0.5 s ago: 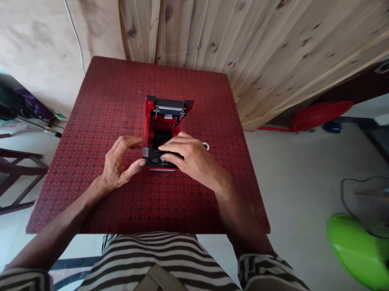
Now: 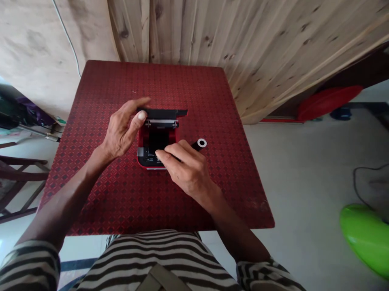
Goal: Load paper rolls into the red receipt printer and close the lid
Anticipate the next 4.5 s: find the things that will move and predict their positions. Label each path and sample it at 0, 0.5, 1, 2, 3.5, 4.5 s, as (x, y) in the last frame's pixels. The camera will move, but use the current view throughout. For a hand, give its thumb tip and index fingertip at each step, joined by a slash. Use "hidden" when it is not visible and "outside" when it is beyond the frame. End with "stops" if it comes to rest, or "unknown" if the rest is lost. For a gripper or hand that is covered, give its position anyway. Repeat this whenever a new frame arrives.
black paper roll with white end: (159, 141) hidden hidden hidden (158, 133) (170, 189)
left hand: (145, 114)/(150, 101) (149, 170)/(155, 140) (153, 177)/(155, 141) (146, 168)/(143, 149) stops
right hand: (163, 155)/(154, 157) (163, 158)/(154, 158) (162, 157)/(154, 158) (185, 162)/(178, 159) (157, 138)/(155, 135) (171, 197)/(167, 184)

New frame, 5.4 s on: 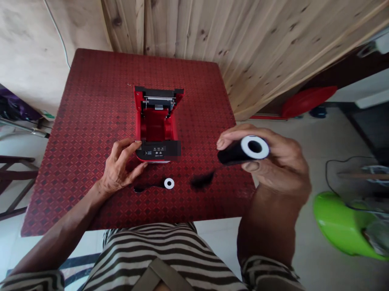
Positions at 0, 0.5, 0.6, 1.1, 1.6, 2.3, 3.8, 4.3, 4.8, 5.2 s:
red and black receipt printer: (158, 127) (158, 127) (158, 126) (159, 127) (157, 125) (158, 131) (157, 136) (157, 130) (157, 126) (159, 127)
black paper roll with white end: (245, 150) (154, 129) (153, 129) (154, 136) (156, 134) (156, 134) (156, 134) (156, 134) (153, 131) (153, 129)
left hand: (146, 163)/(141, 143) (146, 164)/(141, 143) (145, 164)/(141, 142) (145, 164)/(141, 143) (128, 117)/(121, 86) (147, 163)/(152, 136) (144, 163)/(141, 145) stops
right hand: (237, 161)/(221, 135) (160, 131)/(153, 129) (160, 131)/(152, 129) (157, 132)/(145, 131) (152, 141)/(152, 144) (157, 150)/(151, 152) (179, 142)/(171, 145) (181, 139)/(175, 137) (155, 133)/(150, 129) (157, 130)/(153, 128)

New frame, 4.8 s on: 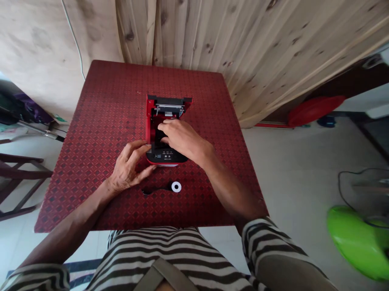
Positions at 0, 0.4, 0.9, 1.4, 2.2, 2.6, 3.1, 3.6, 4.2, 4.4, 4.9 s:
red and black receipt printer: (166, 131) (167, 131) (168, 131) (169, 131) (170, 132) (170, 131) (171, 132) (170, 132) (171, 135) (170, 136) (170, 138)
black paper roll with white end: (175, 187) (175, 187) (175, 187) (175, 187) (184, 189) (166, 136) (167, 138) stops
black paper roll with white end: (161, 135) (162, 134) (184, 128) (206, 146) stops
left hand: (154, 166)/(151, 146) (154, 165)/(151, 148) (154, 165)/(152, 146) (155, 165)/(154, 146) (158, 166)/(155, 147) (158, 167)/(154, 148) (158, 167)/(155, 147) (148, 140)/(145, 117) (157, 154)/(166, 138) (161, 168)/(166, 140) (161, 168)/(161, 141)
right hand: (163, 137)/(158, 134) (166, 134)/(161, 132) (185, 139)/(183, 128) (200, 151)/(204, 144) (178, 191)/(177, 181) (176, 137)/(165, 134) (174, 132)/(166, 140) (173, 147)/(166, 153) (175, 157)/(166, 157) (175, 157)/(167, 157) (183, 164)/(183, 160)

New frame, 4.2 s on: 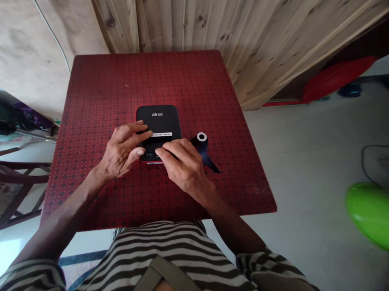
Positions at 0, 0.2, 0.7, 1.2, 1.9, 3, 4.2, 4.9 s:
black paper roll with white end: (157, 135) (157, 135) (157, 135) (157, 135) (157, 135) (158, 127) (186, 178) (186, 178)
black paper roll with white end: (200, 139) (200, 139) (200, 139) (200, 139) (200, 139) hidden (198, 137) (156, 130)
left hand: (142, 153)/(153, 133) (150, 166)/(153, 136) (151, 166)/(146, 137) (148, 164)/(141, 144) stops
right hand: (164, 154)/(155, 154) (164, 153)/(156, 154) (172, 160)/(170, 156) (170, 162)/(176, 158) (170, 162)/(173, 154) (163, 130)/(157, 126) (193, 145)/(190, 133) (164, 130)/(156, 129)

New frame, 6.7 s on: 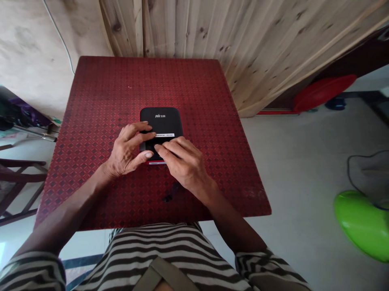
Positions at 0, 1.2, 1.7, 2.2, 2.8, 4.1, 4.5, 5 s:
black paper roll with white end: (186, 179) (186, 179) (186, 179) (186, 179) (186, 179) (186, 179) (207, 187) (157, 132)
black paper roll with white end: hidden hidden hidden (160, 134) (158, 130) (204, 143) stops
left hand: (152, 155)/(157, 136) (150, 162)/(145, 142) (150, 163)/(145, 145) (151, 163)/(145, 146) (153, 164)/(148, 143) stops
right hand: (162, 152)/(152, 150) (180, 139)/(173, 139) (179, 142)/(173, 140) (190, 130)/(184, 128) (159, 133)/(154, 133) (187, 188)/(187, 171) (205, 190)/(192, 178) (163, 130)/(155, 131)

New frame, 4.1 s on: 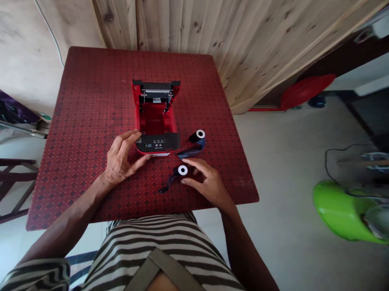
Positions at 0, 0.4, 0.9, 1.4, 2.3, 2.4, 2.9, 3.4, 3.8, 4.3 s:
red and black receipt printer: (156, 120) (157, 120) (157, 120) (158, 120) (157, 121) (157, 122) (157, 125) stops
black paper roll with white end: (182, 171) (201, 174) (153, 126) (154, 127) (156, 131) hidden hidden hidden hidden hidden
left hand: (149, 156)/(142, 133) (149, 156)/(142, 134) (149, 157)/(142, 135) (149, 157)/(142, 133) (143, 120)/(152, 107) (144, 137)/(153, 121) (151, 158)/(154, 131) (149, 157)/(143, 132) (145, 156)/(140, 135) (145, 155)/(140, 136)
right hand: (182, 179)/(182, 163) (199, 178)/(187, 167) (158, 124)/(151, 125) (154, 124)/(147, 125) (158, 144)/(152, 144) (159, 144)/(152, 144) (161, 145)/(151, 144) (184, 146)/(182, 138) (173, 156)/(175, 143) (172, 154)/(173, 144)

